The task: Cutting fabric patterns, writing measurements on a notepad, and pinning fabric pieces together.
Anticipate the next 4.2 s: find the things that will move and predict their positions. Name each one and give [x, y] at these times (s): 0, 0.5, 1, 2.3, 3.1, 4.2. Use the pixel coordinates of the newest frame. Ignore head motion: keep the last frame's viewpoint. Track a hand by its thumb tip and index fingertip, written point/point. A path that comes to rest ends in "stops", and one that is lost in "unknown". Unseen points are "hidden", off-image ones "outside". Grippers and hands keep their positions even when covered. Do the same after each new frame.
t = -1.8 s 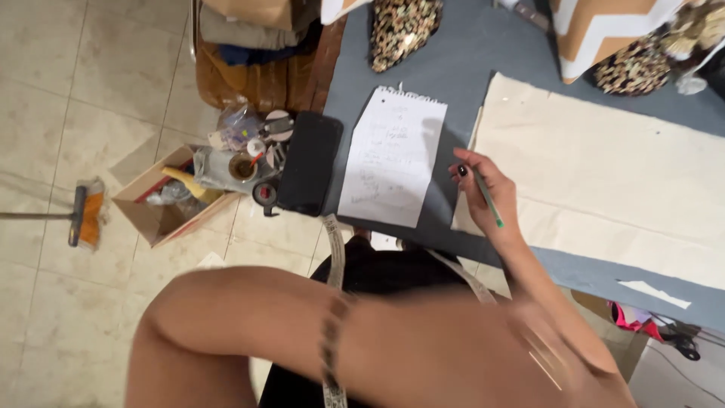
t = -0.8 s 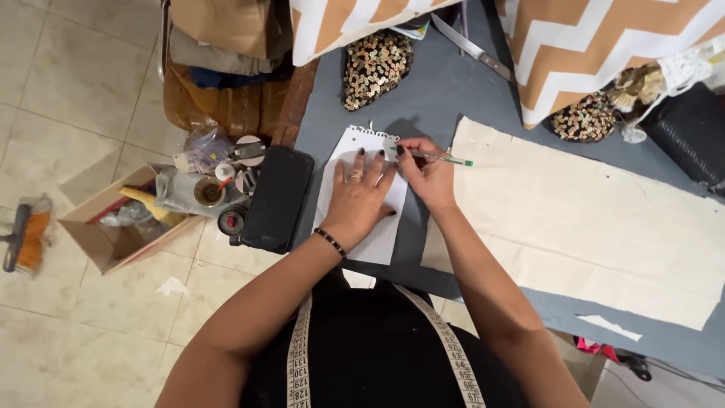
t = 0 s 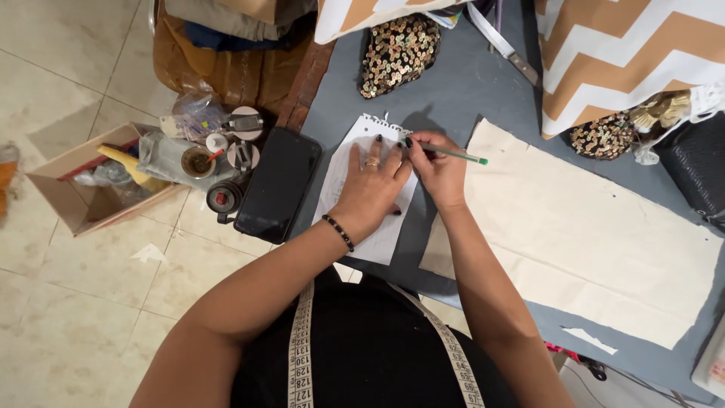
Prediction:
green ballpoint pen: [444, 152] [448, 152] [452, 150] [450, 153] [450, 154] [458, 154]
right hand: [409, 140]/[410, 138] [410, 141]/[411, 139] [415, 139]/[414, 136] [416, 140]/[416, 140] [417, 141]/[418, 140] [424, 144]/[425, 144]

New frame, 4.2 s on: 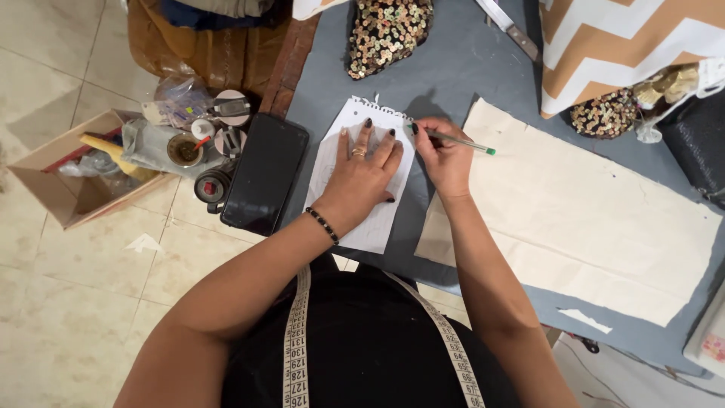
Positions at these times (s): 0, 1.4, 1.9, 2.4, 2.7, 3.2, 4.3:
green ballpoint pen: [452, 138] [457, 148] [442, 147] [439, 147] [438, 148] [437, 149] [443, 150]
left hand: [386, 196]/[399, 145] [388, 197]/[401, 149] [388, 196]/[402, 150] [387, 195]/[401, 151] [387, 195]/[401, 151] [387, 195]/[401, 151] [393, 218]/[406, 161]
right hand: [416, 128]/[417, 128] [419, 132]/[419, 129] [405, 137]/[405, 132] stops

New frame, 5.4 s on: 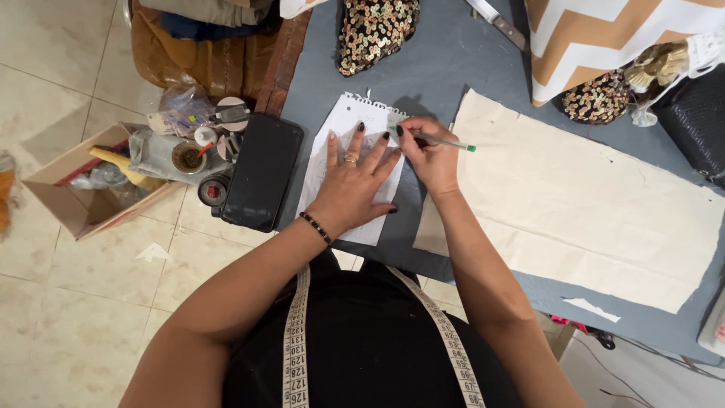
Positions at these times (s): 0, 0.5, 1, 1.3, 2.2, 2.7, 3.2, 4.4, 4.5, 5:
green ballpoint pen: [433, 138] [433, 138] [435, 139] [437, 137] [439, 138] [448, 137] [418, 136] [450, 137] [458, 135] [445, 138]
right hand: [398, 129]/[399, 127] [400, 128]/[402, 127] [402, 128]/[403, 127] [403, 127]/[405, 126] [408, 127]/[411, 127] [409, 126]/[411, 125] [381, 130]/[384, 126] [415, 124]/[415, 122] [417, 128]/[418, 124] [410, 129]/[413, 127]

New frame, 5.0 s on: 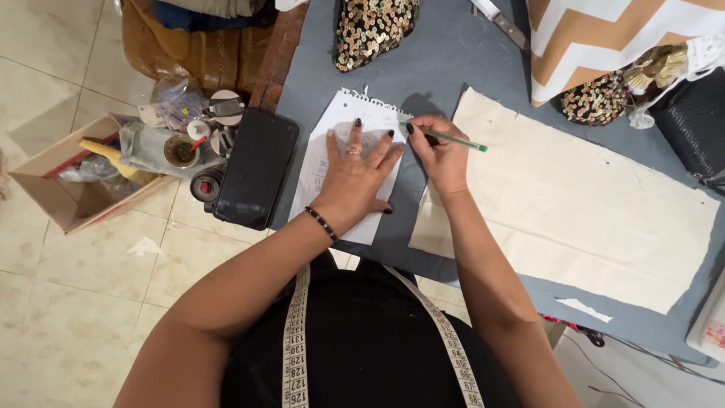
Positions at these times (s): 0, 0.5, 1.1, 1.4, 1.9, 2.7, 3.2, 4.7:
white notepad sheet with handwriting: [349, 167] [348, 165] [350, 166] [356, 187] [356, 155] [402, 177] stops
green ballpoint pen: [444, 136] [445, 134] [450, 135] [468, 123] [400, 151] [459, 151] hidden hidden
folded cream fabric piece: [565, 203] [565, 203] [565, 203] [565, 203] [565, 203] [565, 203] [565, 203] [560, 229]
left hand: [383, 208]/[400, 145] [384, 208]/[399, 145] [385, 208]/[399, 144] [382, 234]/[401, 184] [380, 203]/[388, 157] [436, 179]/[456, 154] [391, 121]/[402, 98] [457, 79]/[437, 77]
right hand: [409, 126]/[412, 124] [412, 125]/[414, 123] [416, 124]/[418, 123] [435, 114]/[432, 112] [389, 156]/[404, 157] [574, 303]/[577, 295] [667, 327]/[676, 320] outside

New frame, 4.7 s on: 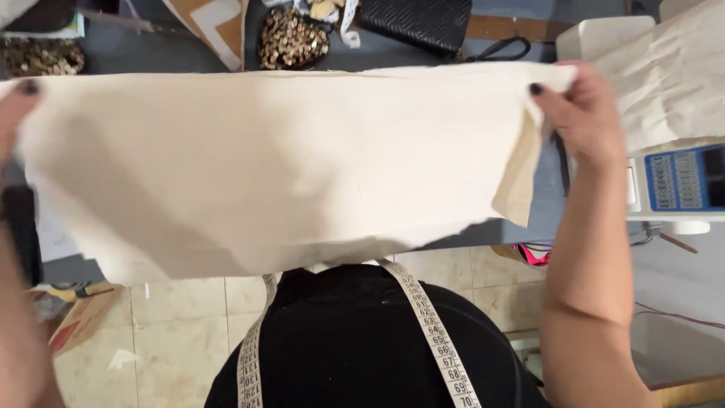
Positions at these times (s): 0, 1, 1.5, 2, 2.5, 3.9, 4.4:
folded cream fabric piece: [294, 168] [314, 157] [332, 157] [342, 153] [347, 150] [328, 193] [321, 191]
small sewing pins: hidden hidden hidden hidden hidden [346, 138] [385, 178]
left hand: [64, 88]/[45, 95] [232, 191]/[208, 156] [156, 221]/[140, 196] [205, 243]/[197, 207] [163, 225]/[184, 191] [347, 168]/[333, 132] [370, 175]/[376, 173]
right hand: [540, 91]/[552, 75] [459, 168]/[482, 141] [476, 194]/[494, 193] [515, 184]/[519, 175] [518, 175]/[524, 168] [356, 142]/[357, 138] [465, 143]/[464, 136]

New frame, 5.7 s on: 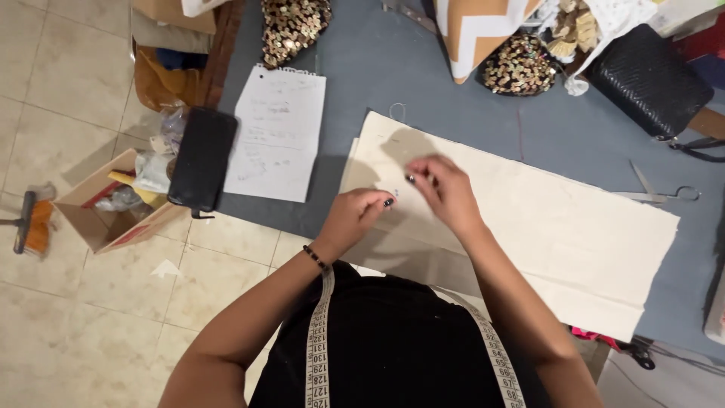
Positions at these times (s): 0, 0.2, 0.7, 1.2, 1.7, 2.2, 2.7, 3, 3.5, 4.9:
black smartphone: [203, 159] [203, 159] [203, 159] [203, 159] [203, 159] [203, 159] [203, 159] [203, 145] [192, 144] [182, 158]
small sewing pins: [394, 196] [370, 174] [388, 186] [388, 213] hidden hidden hidden hidden hidden hidden
left hand: [388, 199]/[396, 197] [365, 180]/[373, 177] [373, 191]/[386, 188] [386, 216]/[389, 225] [389, 216]/[395, 195] [389, 233]/[391, 205] [274, 167]/[241, 131] [218, 155]/[181, 113] [213, 165]/[161, 110] [331, 98]/[392, 93]
right hand: [410, 174]/[414, 173] [397, 145]/[401, 138] [403, 202]/[407, 198] [396, 212]/[388, 206] [510, 108]/[505, 107] [524, 74]/[519, 72] [504, 113]/[510, 92] [437, 194]/[439, 184] [377, 219]/[379, 197] [532, 196]/[492, 152]

